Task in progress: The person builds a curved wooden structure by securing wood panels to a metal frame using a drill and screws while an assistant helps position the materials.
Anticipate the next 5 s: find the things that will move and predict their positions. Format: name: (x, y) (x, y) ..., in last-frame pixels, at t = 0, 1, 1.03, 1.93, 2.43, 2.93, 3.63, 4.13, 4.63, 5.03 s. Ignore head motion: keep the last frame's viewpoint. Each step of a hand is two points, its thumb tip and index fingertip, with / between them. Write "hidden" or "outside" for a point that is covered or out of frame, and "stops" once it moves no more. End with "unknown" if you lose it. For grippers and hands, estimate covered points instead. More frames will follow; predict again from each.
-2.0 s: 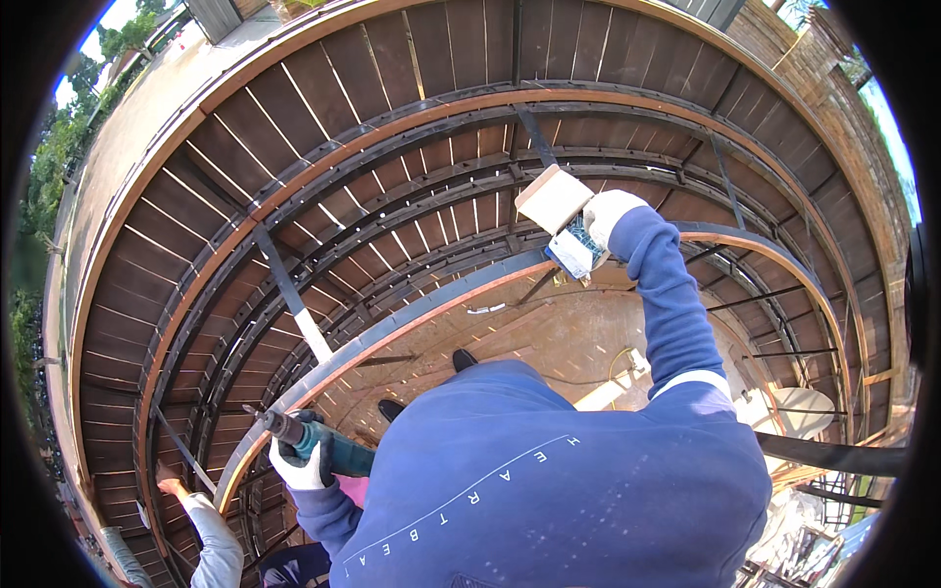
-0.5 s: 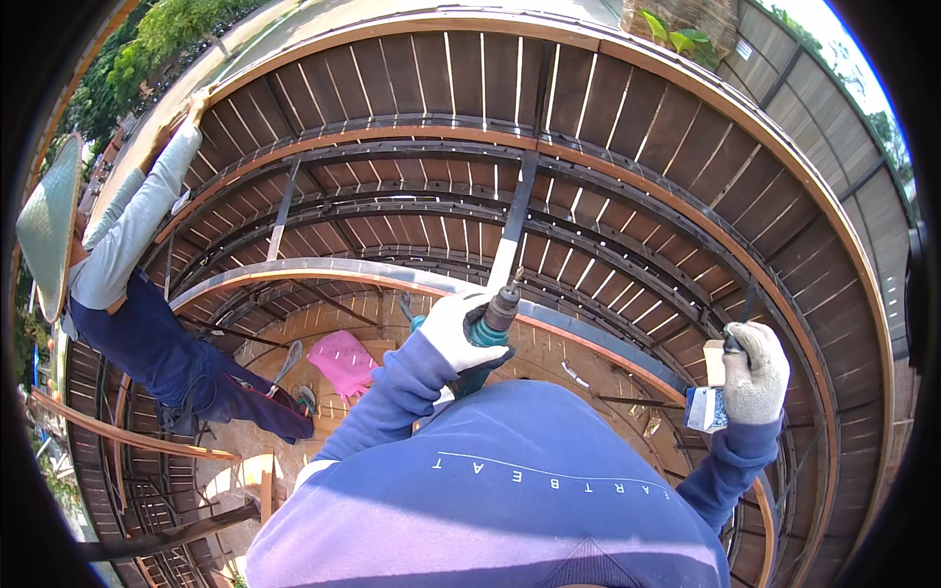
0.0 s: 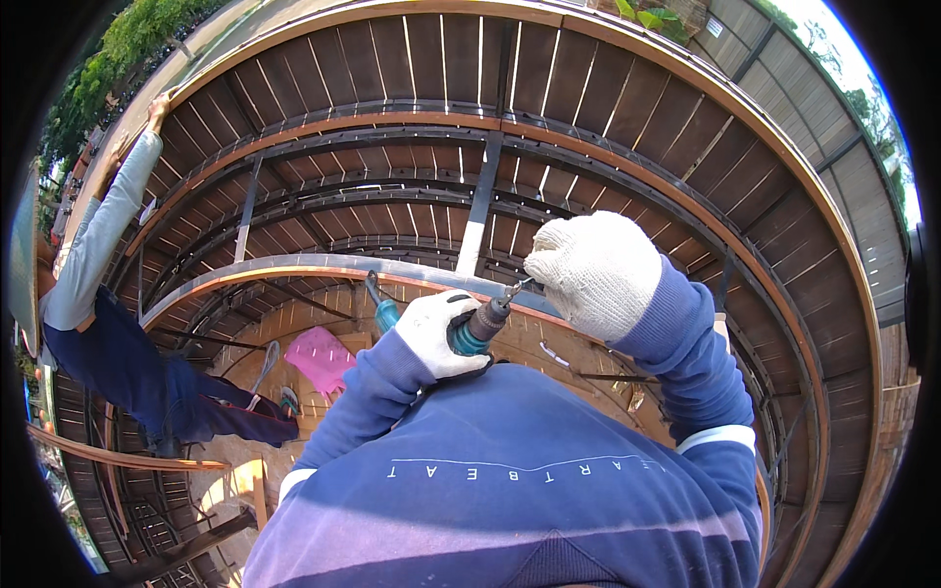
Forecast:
teal electric drill: (472, 337) (406, 298) (394, 293) (256, 167) (283, 156) (285, 154) (207, 138) (190, 144) (192, 132) (188, 132)
small metal screw: (525, 282) (403, 203) (383, 193) (211, 130) (218, 123) (212, 106) (187, 82) (183, 90) (191, 83) (189, 84)
left hand: (483, 364)/(482, 314) (430, 309)/(420, 276) (417, 301)/(409, 269) (215, 156)/(244, 146) (192, 346)/(206, 342) (189, 272)/(202, 268) (166, 132)/(196, 128) (183, 114)/(207, 109) (187, 107)/(213, 100) (181, 110)/(210, 100)
right hand: (559, 282)/(551, 273) (477, 251)/(439, 185) (471, 269)/(433, 201) (273, 226)/(276, 182) (293, 207)/(294, 177) (300, 196)/(293, 179) (193, 203)/(210, 149) (188, 181)/(200, 129) (189, 164)/(199, 114) (185, 163)/(195, 117)

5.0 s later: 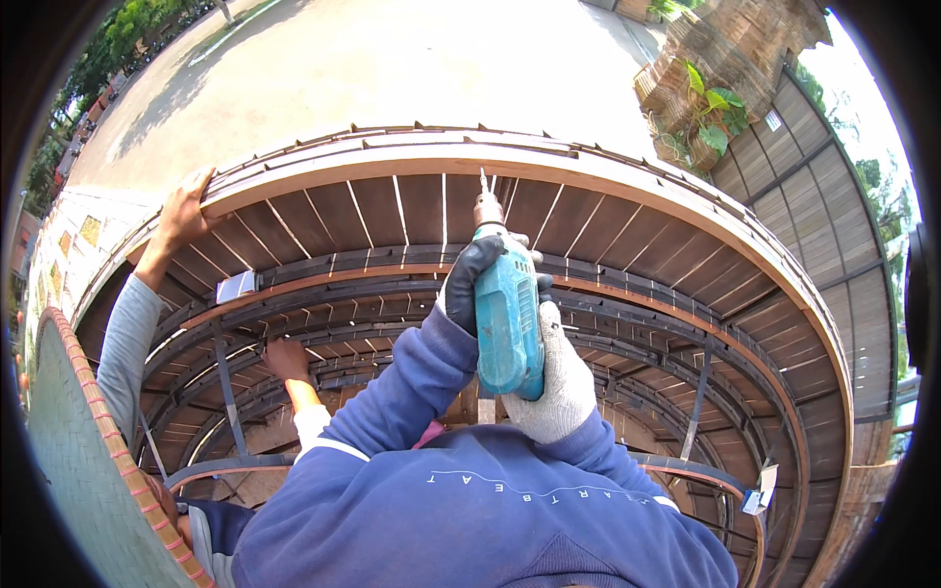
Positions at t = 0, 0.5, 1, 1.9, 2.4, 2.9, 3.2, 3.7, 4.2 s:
right hand: (507, 376)/(549, 304) (507, 379)/(547, 307) (508, 375)/(542, 303) (482, 394)/(525, 317) (497, 397)/(531, 306) (492, 407)/(536, 305) stops

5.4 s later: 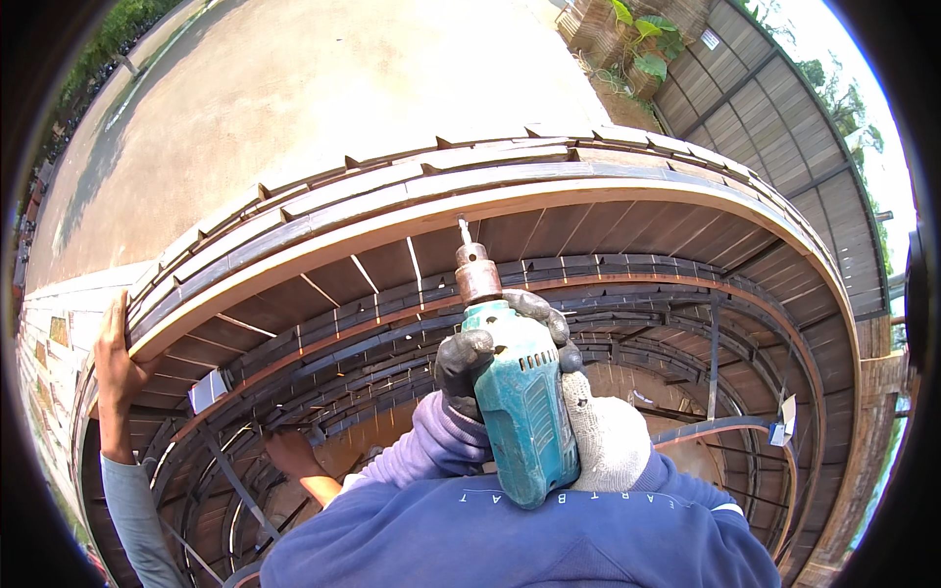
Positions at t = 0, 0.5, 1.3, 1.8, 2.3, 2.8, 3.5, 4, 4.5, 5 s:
teal electric drill: (522, 395) (513, 379) (520, 384) (547, 458) (577, 499) (639, 463) (650, 418) (612, 411) (622, 407) (636, 410)
left hand: (463, 336)/(533, 302) (451, 312)/(530, 278) (471, 324)/(533, 293) (504, 415)/(542, 387) (579, 489)/(581, 454) (644, 480)/(636, 457) (650, 435)/(637, 421) (615, 426)/(605, 405) (626, 422)/(612, 409) (643, 423)/(624, 416)
right hand: (545, 480)/(560, 370) (536, 459)/(565, 348) (548, 468)/(552, 361) (572, 492)/(577, 427) (606, 494)/(618, 460) (668, 452)/(684, 425) (697, 400)/(714, 372) (755, 410)/(755, 409) (777, 412)/(777, 408) (774, 409)/(776, 405)

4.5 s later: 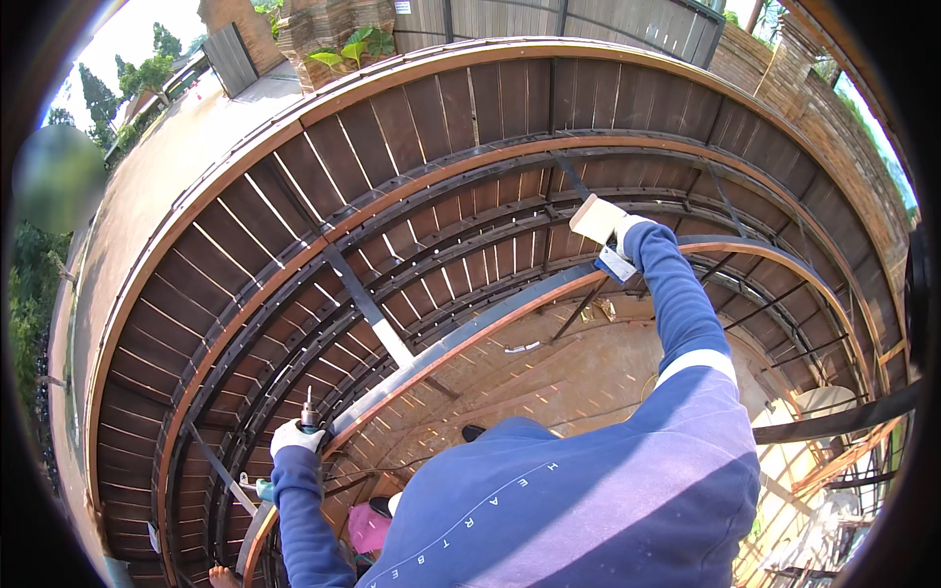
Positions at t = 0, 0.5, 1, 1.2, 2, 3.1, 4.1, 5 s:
teal electric drill: (309, 422) (309, 419) (309, 415) (310, 407) (309, 410) (362, 522) (385, 526) (369, 494)
small metal screw: hidden hidden hidden hidden hidden hidden (345, 507) (332, 463)
left hand: (324, 432)/(307, 429) (325, 426)/(312, 429) (324, 424)/(313, 425) (322, 418)/(312, 421) (323, 420)/(313, 423) (378, 516)/(353, 509) (402, 524)/(379, 517) (390, 494)/(380, 484)
right hand: (614, 238)/(615, 233) (623, 234)/(623, 228) (625, 226)/(623, 224) (623, 223)/(621, 222) (634, 207)/(633, 207) (354, 440)/(332, 449) (351, 497)/(337, 500) (652, 243)/(667, 249)

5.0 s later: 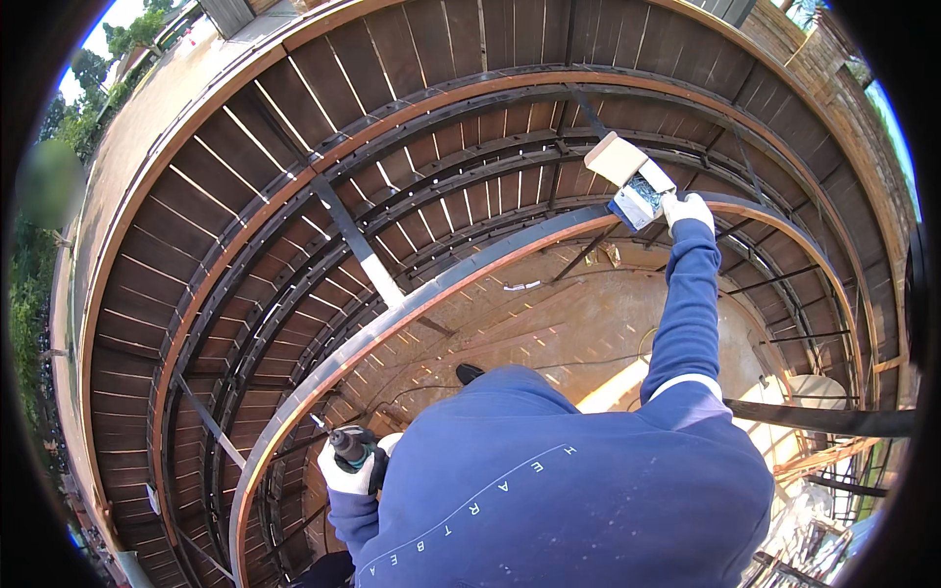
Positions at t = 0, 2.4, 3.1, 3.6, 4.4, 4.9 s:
teal electric drill: (353, 450) outside outside outside (184, 580) (166, 553)
open cardboard box of screws: (632, 187) (231, 494) (224, 488) stops
small metal screw: (315, 417) outside outside hidden (147, 568) (125, 534)
left hand: (375, 449)/(365, 438) outside outside outside (165, 573)/(162, 566) (145, 554)/(143, 535)
right hand: (667, 190)/(683, 200) (196, 514)/(168, 509) (252, 527)/(238, 518) (251, 525)/(237, 517) (229, 559)/(192, 532) (197, 584)/(178, 562)

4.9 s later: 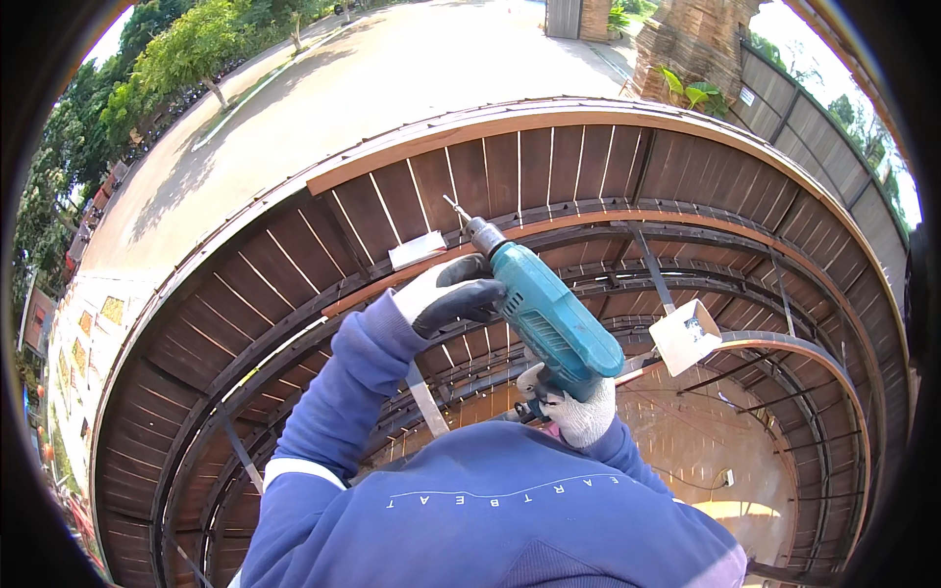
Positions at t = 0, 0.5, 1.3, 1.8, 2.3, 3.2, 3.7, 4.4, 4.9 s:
teal electric drill: (553, 312) (559, 288) (505, 265) (497, 319) (511, 376) (512, 379) (600, 238) (575, 207) (570, 210)
small metal screw: (447, 200) (468, 180) (401, 187) (380, 238) (418, 303) (434, 307) (530, 142) (516, 124) (516, 124)
left hand: (479, 263)/(486, 248) (336, 195)/(319, 159) (333, 199)/(319, 163) (311, 202)/(300, 165) (315, 194)/(304, 158) (304, 197)/(296, 172) (501, 188)/(523, 196) (543, 143)/(566, 164) (541, 148)/(565, 167)
right hand: (536, 399)/(542, 342) (547, 374)/(556, 316) (505, 349)/(511, 291) (501, 402)/(507, 338) (513, 442)/(516, 393) (527, 438)/(516, 395) (585, 311)/(605, 260) (573, 266)/(595, 214) (564, 267)/(588, 208)

